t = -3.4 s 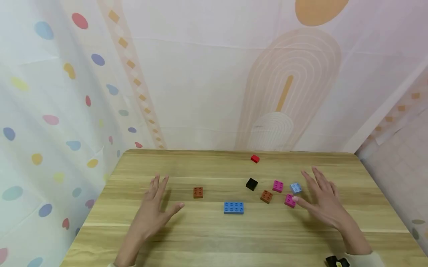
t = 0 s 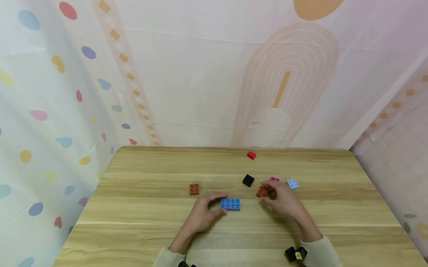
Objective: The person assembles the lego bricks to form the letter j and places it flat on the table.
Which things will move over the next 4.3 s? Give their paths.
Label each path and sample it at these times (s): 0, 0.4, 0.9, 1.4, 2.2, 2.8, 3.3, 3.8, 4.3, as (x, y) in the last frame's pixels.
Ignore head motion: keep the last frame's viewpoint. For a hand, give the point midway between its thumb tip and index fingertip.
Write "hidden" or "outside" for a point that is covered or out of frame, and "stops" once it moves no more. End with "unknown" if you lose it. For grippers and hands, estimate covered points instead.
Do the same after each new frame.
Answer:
brown square lego brick: (262, 192) (262, 192) (261, 192) (257, 193) (250, 195) (245, 198) (244, 199) (241, 200) (240, 201)
right hand: (251, 191) (251, 191) (249, 191) (246, 192) (239, 194) (233, 197) (232, 197) (229, 198) (228, 199)

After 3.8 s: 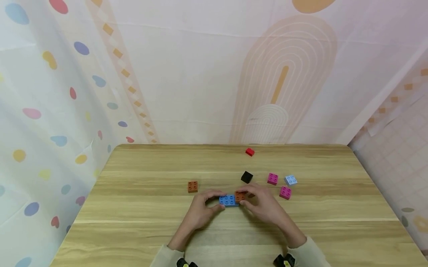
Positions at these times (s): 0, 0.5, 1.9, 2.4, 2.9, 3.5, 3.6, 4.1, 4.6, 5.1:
left hand: (216, 200) (216, 200) (216, 200) (216, 197) (207, 190) (193, 182) (192, 182) (187, 185) (187, 186) (189, 187)

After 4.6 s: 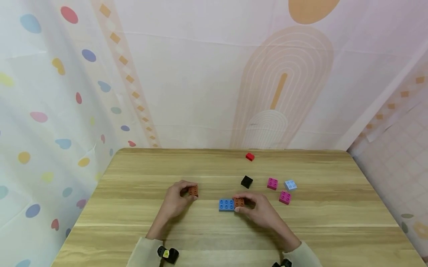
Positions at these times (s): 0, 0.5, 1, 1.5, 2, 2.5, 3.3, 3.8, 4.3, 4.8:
brown square lego brick: (193, 191) (195, 191) (202, 195) (209, 197) (214, 199) (218, 202) stops
left hand: (187, 190) (190, 191) (197, 194) (203, 197) (208, 199) (212, 201) (213, 202) (216, 204) (223, 205) (223, 205)

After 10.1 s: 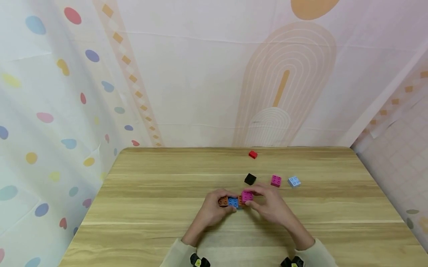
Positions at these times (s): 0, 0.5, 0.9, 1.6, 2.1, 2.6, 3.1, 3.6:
right hand: (234, 195) (231, 196) (230, 197) (230, 197) (229, 199) (227, 199) (234, 188) (239, 179)

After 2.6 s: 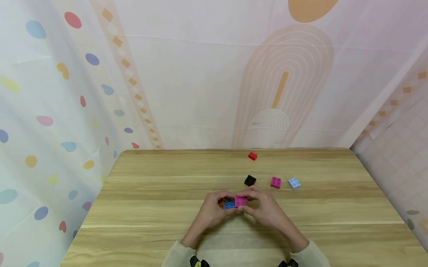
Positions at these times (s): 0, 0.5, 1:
right hand: (227, 200) (234, 190) (238, 180)

